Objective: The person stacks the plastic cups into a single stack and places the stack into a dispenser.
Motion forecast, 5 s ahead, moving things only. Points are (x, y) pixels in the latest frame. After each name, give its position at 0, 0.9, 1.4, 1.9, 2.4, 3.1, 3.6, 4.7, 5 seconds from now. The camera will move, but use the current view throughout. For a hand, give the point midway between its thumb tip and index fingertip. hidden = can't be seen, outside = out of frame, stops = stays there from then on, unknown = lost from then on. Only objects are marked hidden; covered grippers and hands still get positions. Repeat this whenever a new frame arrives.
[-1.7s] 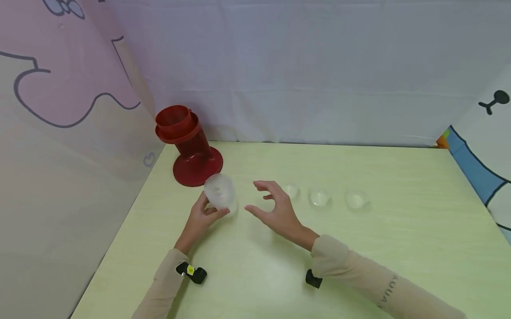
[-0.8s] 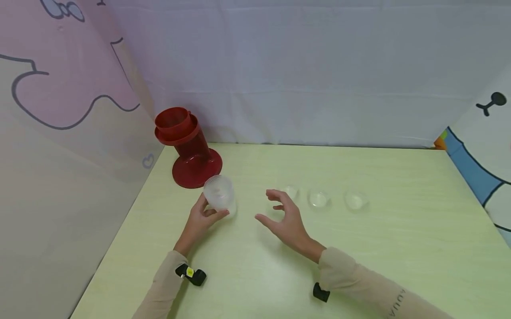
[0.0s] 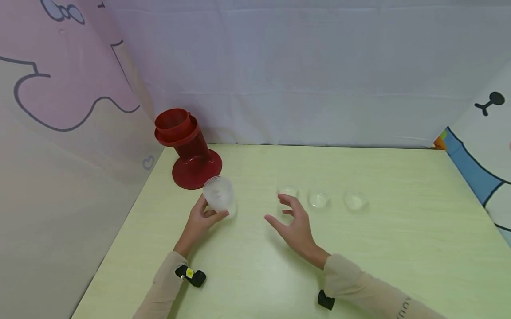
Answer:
clear plastic cup: (288, 185) (288, 185) (288, 185) (288, 186) (287, 185) (285, 181) (283, 179) (276, 175) (272, 174)
right hand: (271, 206) (284, 200) (286, 196) (287, 187) (286, 182) (282, 177) (278, 177) (273, 173) (270, 172)

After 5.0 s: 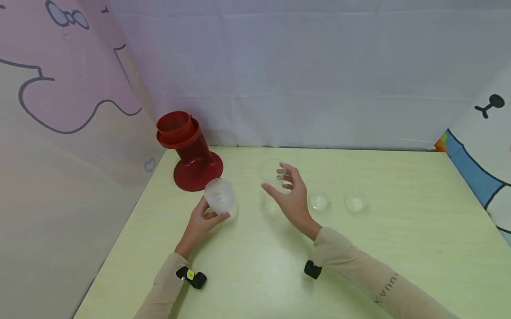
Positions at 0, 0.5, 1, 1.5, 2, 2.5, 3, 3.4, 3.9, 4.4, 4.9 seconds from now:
clear plastic cup: (272, 175) (267, 174) (262, 174) (257, 173) (251, 172) (245, 170) (241, 169) (239, 168) (232, 166) (225, 166) (218, 170)
right hand: (270, 174) (265, 173) (261, 174) (257, 173) (251, 172) (245, 170) (242, 170) (240, 169) (234, 167) (227, 166) (221, 166)

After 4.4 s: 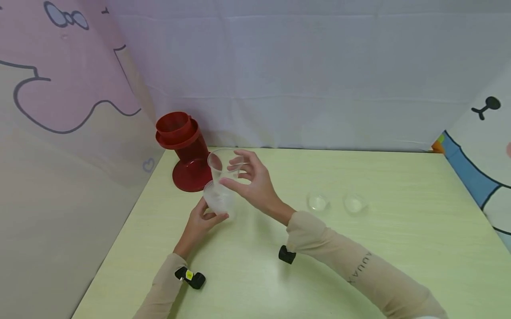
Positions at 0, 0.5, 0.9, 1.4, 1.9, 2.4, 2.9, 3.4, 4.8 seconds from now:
clear plastic cup: (224, 167) (218, 170) (217, 175) (217, 180) (218, 183) (217, 189) (217, 192) (218, 193) hidden
right hand: (227, 166) (220, 167) (218, 173) (219, 178) (220, 182) (220, 187) (221, 189) (220, 190) (240, 198)

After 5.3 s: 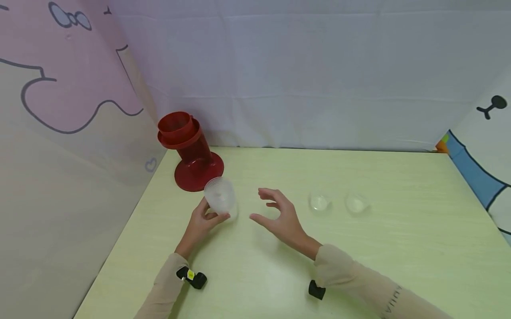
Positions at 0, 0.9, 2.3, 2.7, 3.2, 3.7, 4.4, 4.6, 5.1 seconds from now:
right hand: (254, 203) (275, 211) (307, 215) (317, 213) (326, 206) (325, 201) (320, 193) (319, 192) (316, 192)

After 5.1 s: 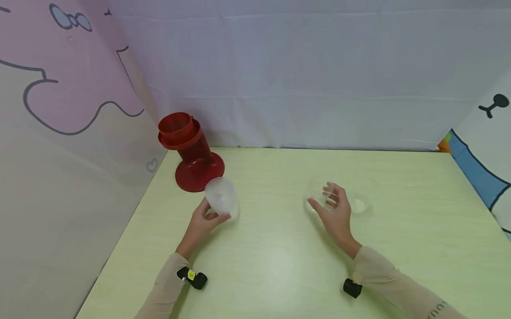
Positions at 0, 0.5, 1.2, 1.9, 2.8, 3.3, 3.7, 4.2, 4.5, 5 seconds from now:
clear plastic cup: (320, 192) (318, 191) (314, 190) (307, 187) (296, 183) (288, 179) (283, 178) (278, 176) (276, 176) (273, 174)
right hand: (317, 193) (314, 192) (309, 190) (304, 187) (295, 183) (286, 179) (282, 179) (277, 177) (276, 176) (272, 176)

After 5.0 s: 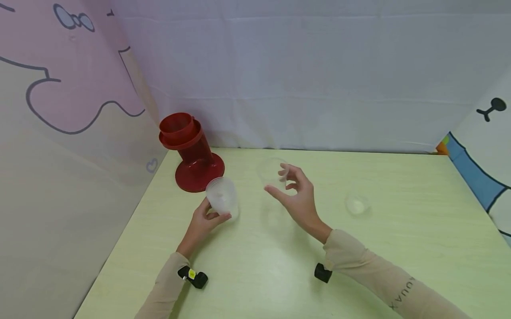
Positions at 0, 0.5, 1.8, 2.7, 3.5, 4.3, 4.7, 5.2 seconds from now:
clear plastic cup: (273, 175) (267, 175) (250, 168) (236, 164) (226, 165) (220, 170) (219, 172) (219, 176)
right hand: (273, 176) (266, 177) (252, 169) (241, 165) (229, 166) (224, 172) stops

